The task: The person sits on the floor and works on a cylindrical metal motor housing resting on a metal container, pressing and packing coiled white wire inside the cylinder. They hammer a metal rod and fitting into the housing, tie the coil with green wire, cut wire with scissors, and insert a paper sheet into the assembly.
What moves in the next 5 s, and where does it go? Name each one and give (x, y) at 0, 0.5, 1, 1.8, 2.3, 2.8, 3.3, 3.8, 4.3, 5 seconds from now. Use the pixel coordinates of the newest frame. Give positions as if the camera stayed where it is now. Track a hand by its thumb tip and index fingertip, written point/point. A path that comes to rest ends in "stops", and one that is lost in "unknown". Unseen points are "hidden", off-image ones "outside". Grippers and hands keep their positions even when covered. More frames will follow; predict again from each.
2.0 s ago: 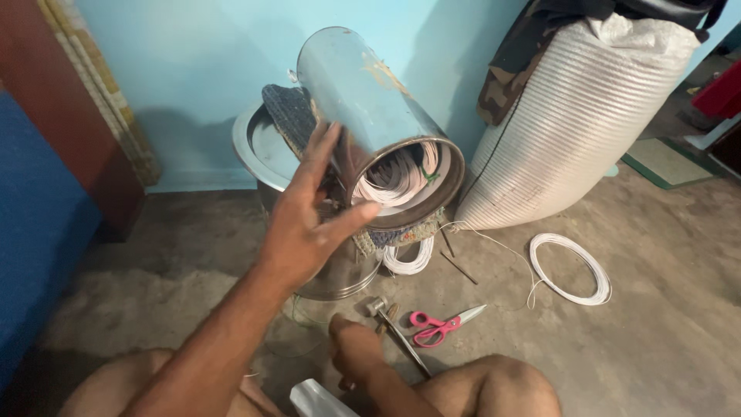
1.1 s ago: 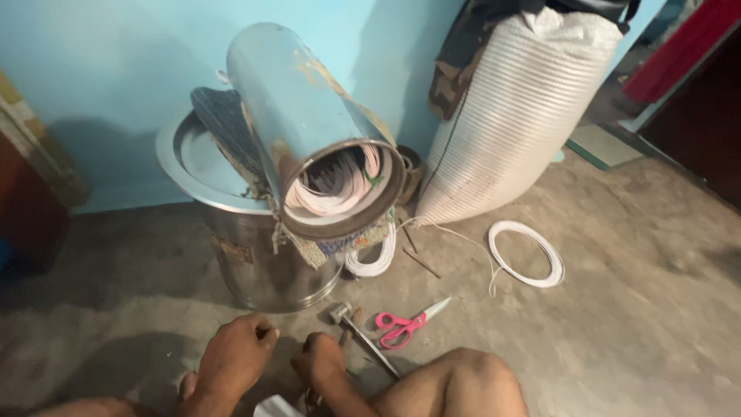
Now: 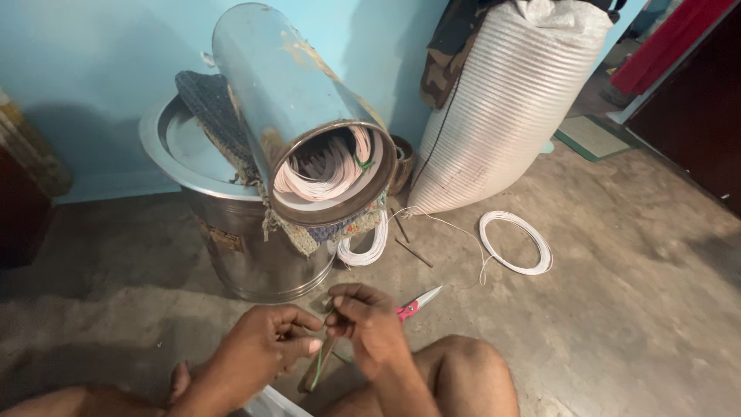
green tying wire: (321, 353) (386, 195) (359, 224) (333, 202) (314, 188) (313, 213) (313, 235) (313, 255) (328, 215) (333, 213)
left hand: (320, 342)/(321, 332) (310, 283)/(310, 271) (337, 271)/(340, 261) (302, 181)/(275, 148) (265, 240)/(242, 216) (288, 301)/(285, 297) (302, 307)/(302, 302) (308, 274)/(295, 249) (314, 245)/(318, 212) (319, 217)/(316, 212)
right hand: (338, 301)/(333, 292) (352, 281)/(351, 237) (393, 248)/(394, 212) (380, 214)/(375, 198) (354, 175)/(352, 164) (351, 164)/(349, 162) (347, 170)/(350, 173) (324, 157)/(330, 154) (327, 179)/(331, 169) (347, 218)/(339, 209)

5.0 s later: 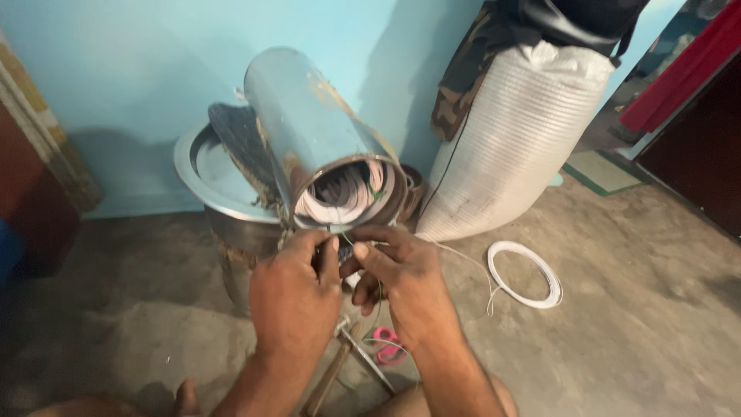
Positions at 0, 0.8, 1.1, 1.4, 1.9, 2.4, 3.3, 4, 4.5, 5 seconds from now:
green tying wire: (345, 237) (353, 227) (346, 233) (365, 223) (360, 214) (341, 244) (374, 225) (345, 227) (347, 182) (338, 191)
left hand: (333, 241)/(330, 237) (323, 265)/(326, 238) (317, 269)/(319, 257) (328, 264)/(325, 262) (336, 250)/(325, 243) (345, 233)/(352, 247) (334, 249)/(329, 214) (332, 233)/(326, 229) (329, 251)/(314, 224) (326, 255)/(315, 236)
right hand: (359, 243)/(352, 234) (351, 239)/(351, 231) (356, 223)/(365, 194) (354, 239)/(352, 231) (368, 232)/(353, 230) (354, 253)/(341, 226) (363, 242)/(368, 216) (351, 237)/(349, 230) (364, 214)/(367, 196) (365, 200)/(359, 192)

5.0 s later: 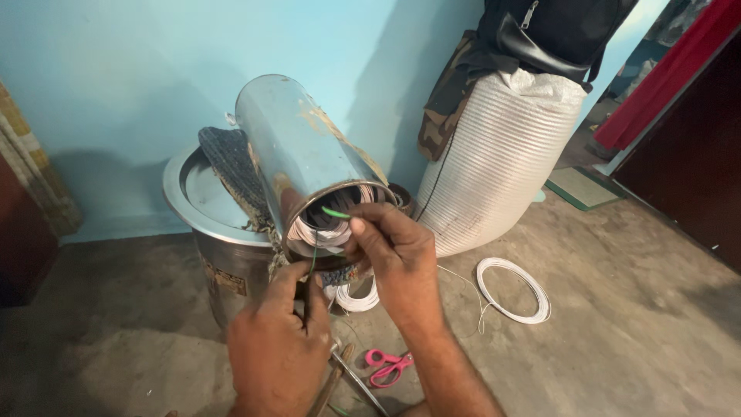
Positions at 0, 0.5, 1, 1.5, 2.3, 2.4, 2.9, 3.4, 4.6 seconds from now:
green tying wire: (329, 215) (312, 253) (302, 260) (305, 258) (313, 256) (315, 256) (320, 255) (321, 253) (310, 250)
left hand: (317, 281)/(306, 261) (311, 282)/(305, 272) (301, 278)/(295, 269) (306, 276)/(296, 259) (304, 294)/(302, 292) (298, 297)/(298, 299) (303, 289)/(309, 281) (303, 292)/(310, 277) (311, 273)/(303, 261)
right hand: (356, 225)/(350, 216) (359, 226)/(350, 207) (344, 224)/(340, 220) (331, 226)/(325, 226) (307, 219)/(304, 212) (318, 231)/(310, 222) (325, 223)/(329, 214) (325, 230)/(322, 219) (331, 271)/(330, 269)

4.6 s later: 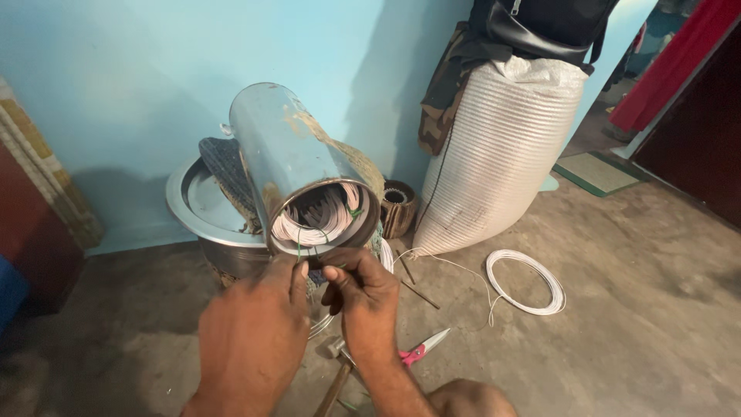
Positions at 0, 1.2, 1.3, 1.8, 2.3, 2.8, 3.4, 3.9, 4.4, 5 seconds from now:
green tying wire: (304, 249) (302, 237) (309, 245) (311, 239) (280, 321) (307, 232) (314, 241) (310, 239) (315, 256) (310, 262)
metal hammer: (346, 356) (346, 356) (346, 356) (346, 356) (346, 356) (346, 356) (346, 356) (346, 356) (359, 372) (415, 273)
left hand: (303, 270)/(297, 259) (303, 263)/(294, 245) (308, 263)/(299, 260) (307, 266)/(302, 261) (240, 256)/(264, 274) (302, 238)/(302, 253) (303, 240)/(279, 252) (319, 264)/(316, 255) (322, 269)/(322, 262) (315, 283)/(316, 280)
right hand: (326, 268)/(325, 266) (315, 257)/(312, 258) (325, 254)/(320, 258) (339, 251)/(328, 260) (325, 234)/(320, 239) (325, 225)/(319, 235) (335, 243)/(327, 254) (323, 245)/(326, 246) (362, 349)/(364, 347) (406, 302)/(397, 307)

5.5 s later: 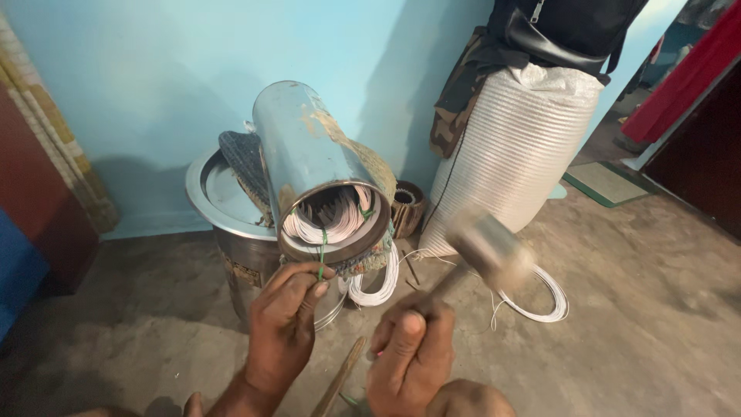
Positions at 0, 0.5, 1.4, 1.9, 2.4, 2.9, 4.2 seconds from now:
metal hammer: (460, 273) (401, 254) (358, 243) (349, 231) (335, 300) (359, 222) (340, 242)
left hand: (322, 282)/(323, 277) (321, 289)/(323, 282) (328, 289)/(325, 281) (332, 284)/(329, 280) (328, 289)/(334, 281) (338, 286)/(337, 277) (316, 292)/(321, 287)
right hand: (398, 303)/(385, 299) (382, 310)/(374, 315) (389, 298)/(401, 293) (390, 274)/(405, 263) (386, 305)/(408, 292) (403, 266)/(423, 265) (351, 292)/(355, 308)

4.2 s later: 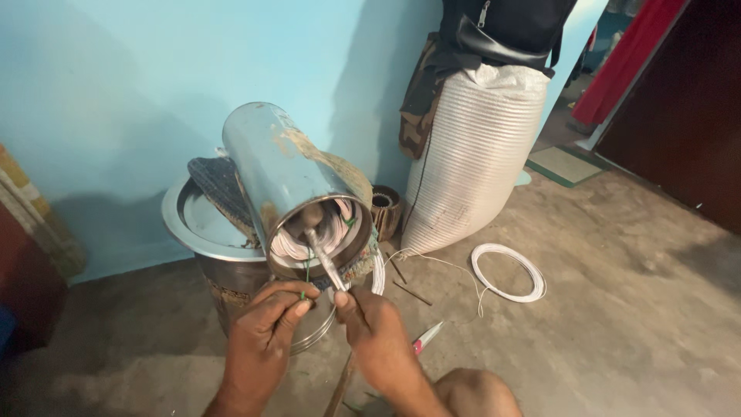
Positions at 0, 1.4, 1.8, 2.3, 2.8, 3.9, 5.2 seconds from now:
green tying wire: (307, 278) (305, 276) (304, 272) (301, 270) (301, 273) (330, 266) (311, 262)
metal hammer: (323, 253) (339, 252) (375, 317) (361, 282) (416, 285) (342, 375) (342, 375)
left hand: (305, 303)/(310, 298) (304, 303)/(309, 301) (297, 289)/(310, 287) (283, 286)/(296, 291) (289, 288)/(301, 290) (321, 292)/(315, 295) (318, 282)/(322, 272)
right hand: (340, 299)/(346, 314) (364, 304)/(373, 314) (386, 322)/(393, 314) (384, 295)/(398, 294) (409, 318)/(414, 320) (329, 271)/(325, 270) (326, 275)/(329, 270)

